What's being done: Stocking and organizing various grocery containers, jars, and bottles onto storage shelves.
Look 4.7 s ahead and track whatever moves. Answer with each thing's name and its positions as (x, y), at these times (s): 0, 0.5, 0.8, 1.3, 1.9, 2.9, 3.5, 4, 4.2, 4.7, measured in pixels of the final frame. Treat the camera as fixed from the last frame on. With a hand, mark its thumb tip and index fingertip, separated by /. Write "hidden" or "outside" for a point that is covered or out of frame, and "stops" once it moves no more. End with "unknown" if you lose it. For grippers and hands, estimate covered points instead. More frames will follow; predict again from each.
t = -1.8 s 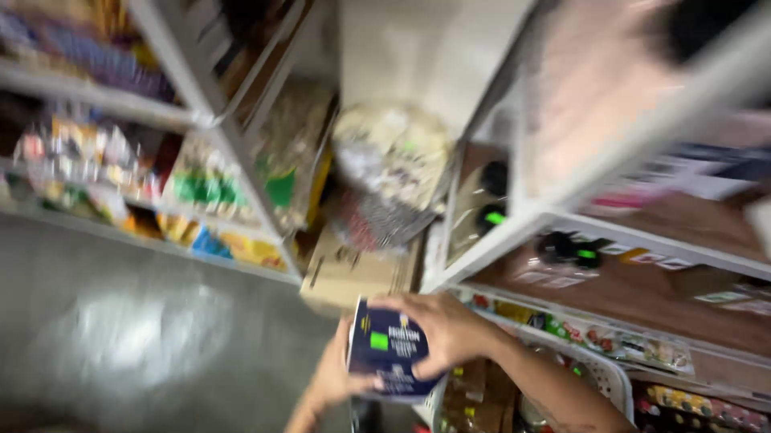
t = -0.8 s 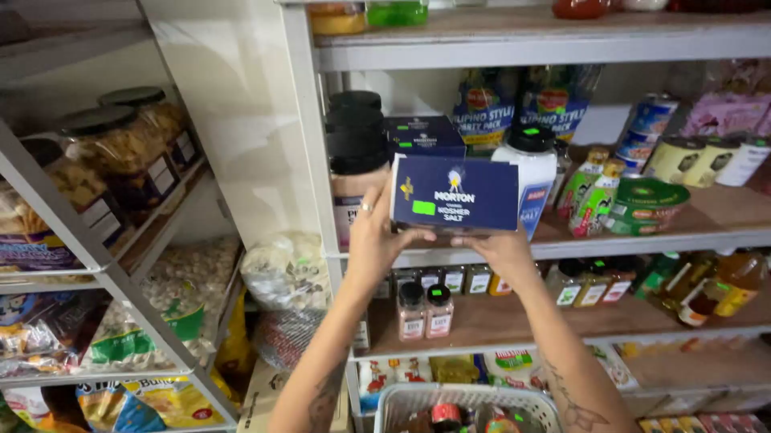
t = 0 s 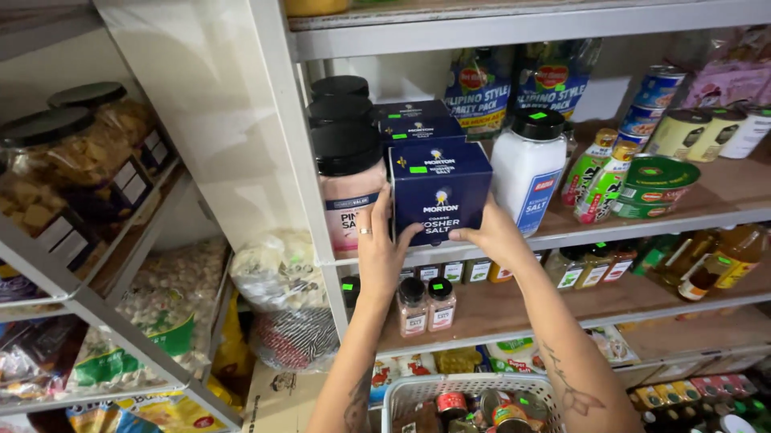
white Badia salt jar with black lid: (529, 174) (529, 174) (529, 174) (529, 174) (529, 174) (518, 175) (502, 177) stops
left hand: (423, 226)/(384, 185) (419, 223)/(388, 188) (419, 224)/(390, 188) (410, 238)/(390, 185) (413, 240)/(392, 187) (465, 229)/(449, 176) stops
right hand: (450, 235)/(469, 184) (448, 233)/(465, 176) (444, 226)/(473, 172) (450, 237)/(476, 168) (449, 240)/(476, 170) (497, 211)/(534, 177) (475, 212)/(518, 178) (487, 230)/(495, 174) (486, 229)/(497, 168) (488, 230)/(498, 176)

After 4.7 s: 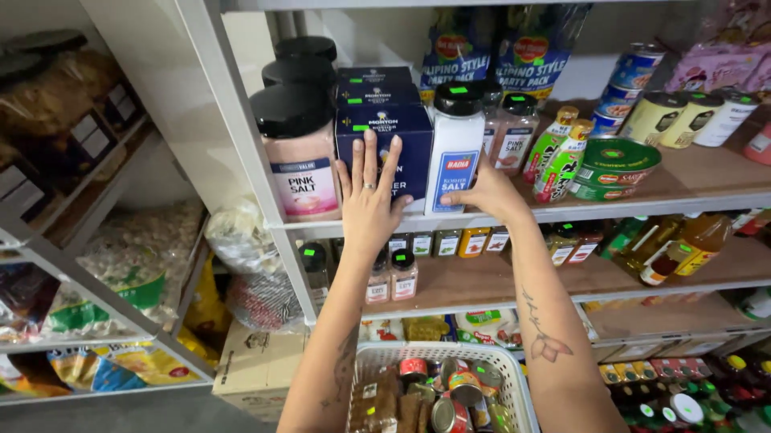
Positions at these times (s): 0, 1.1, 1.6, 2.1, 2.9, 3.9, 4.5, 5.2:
navy Morton kosher salt box: (384, 156) hidden (383, 153) hidden hidden (371, 177) stops
clear bag of brown sugar: hidden (393, 424) (393, 424) (393, 424) (380, 431) (391, 323) (346, 117) (347, 121)
left hand: (411, 199)/(395, 139) (376, 223)/(371, 207) (343, 207)/(353, 164) (383, 290)/(382, 277) outside (376, 344)/(373, 317) (341, 104)/(343, 98) (357, 158)/(350, 128)
right hand: (441, 200)/(457, 145) (467, 252)/(474, 220) (392, 221)/(406, 171) (440, 294)/(441, 278) (375, 404)/(383, 411) (424, 378)/(446, 315) (402, 171)/(391, 117) (397, 139)/(396, 110)

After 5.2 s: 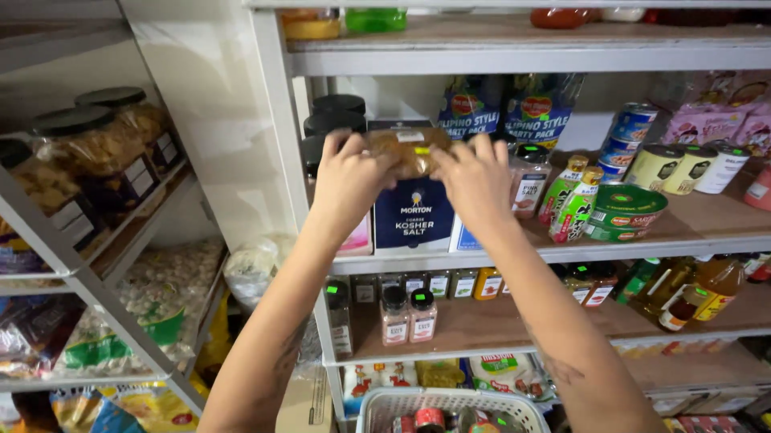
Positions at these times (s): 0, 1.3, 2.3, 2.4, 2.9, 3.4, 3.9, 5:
clear bag of brown sugar: (408, 152) hidden hidden hidden (438, 170) stops
clear bag of brown sugar: hidden outside outside outside (475, 234) (438, 126) (438, 145) hidden
left hand: (399, 189)/(394, 163) outside outside outside (438, 264)/(424, 237) (405, 117)/(390, 123) (422, 125)/(418, 119) outside
right hand: (434, 174)/(435, 148) outside outside outside (518, 253)/(525, 211) (466, 113)/(482, 117) (452, 126)/(453, 130) outside

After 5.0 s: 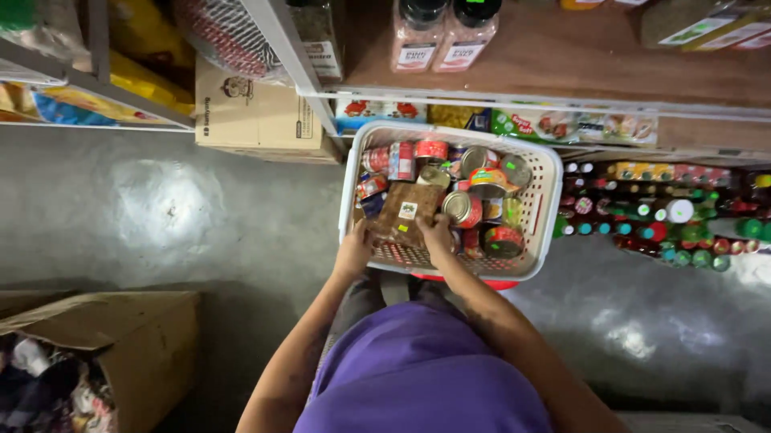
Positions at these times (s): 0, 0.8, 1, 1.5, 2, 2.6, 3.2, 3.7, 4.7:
clear bag of brown sugar: (406, 214) (454, 202) (637, 81) hidden hidden hidden hidden hidden hidden
left hand: (372, 230)/(370, 225) (431, 223)/(417, 210) (556, 110)/(540, 65) unknown
right hand: (416, 218)/(431, 216) (478, 203)/(479, 187) (740, 93)/outside unknown

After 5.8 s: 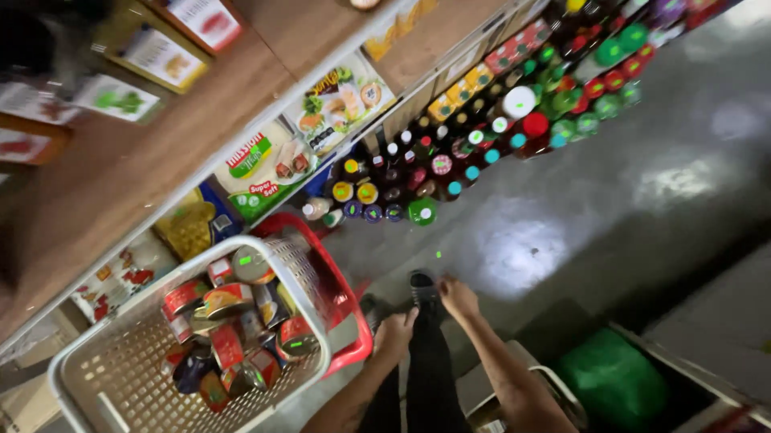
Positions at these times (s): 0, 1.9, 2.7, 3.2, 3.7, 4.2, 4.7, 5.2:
green aloe juice bottle: (422, 212) outside hidden hidden hidden hidden hidden hidden
left hand: (413, 309)/(408, 325) outside unknown
right hand: (438, 281)/(439, 279) outside unknown

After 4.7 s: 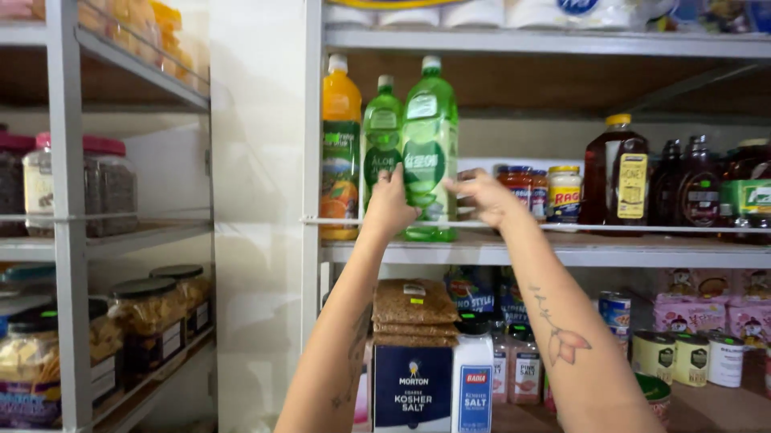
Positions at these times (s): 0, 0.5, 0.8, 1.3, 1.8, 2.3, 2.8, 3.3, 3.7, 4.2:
green aloe juice bottle: (429, 153) (417, 153) (413, 156) (407, 151) (398, 153) (386, 152) stops
left hand: (419, 211)/(397, 162) (403, 195)/(384, 159) (431, 200)/(388, 153) (400, 195)/(368, 145) (347, 192)/(283, 156) (345, 189)/(309, 180) (344, 190)/(315, 190) (344, 191)/(307, 186) (375, 188)/(359, 146) (381, 192)/(383, 149)
right hand: (444, 182)/(448, 178) (441, 184)/(444, 179) (436, 196)/(434, 176) (420, 209)/(427, 177) (402, 217)/(415, 169) (389, 214)/(405, 169) (384, 214)/(404, 167) (383, 216)/(406, 169) (396, 208)/(408, 171) (400, 193)/(391, 193)

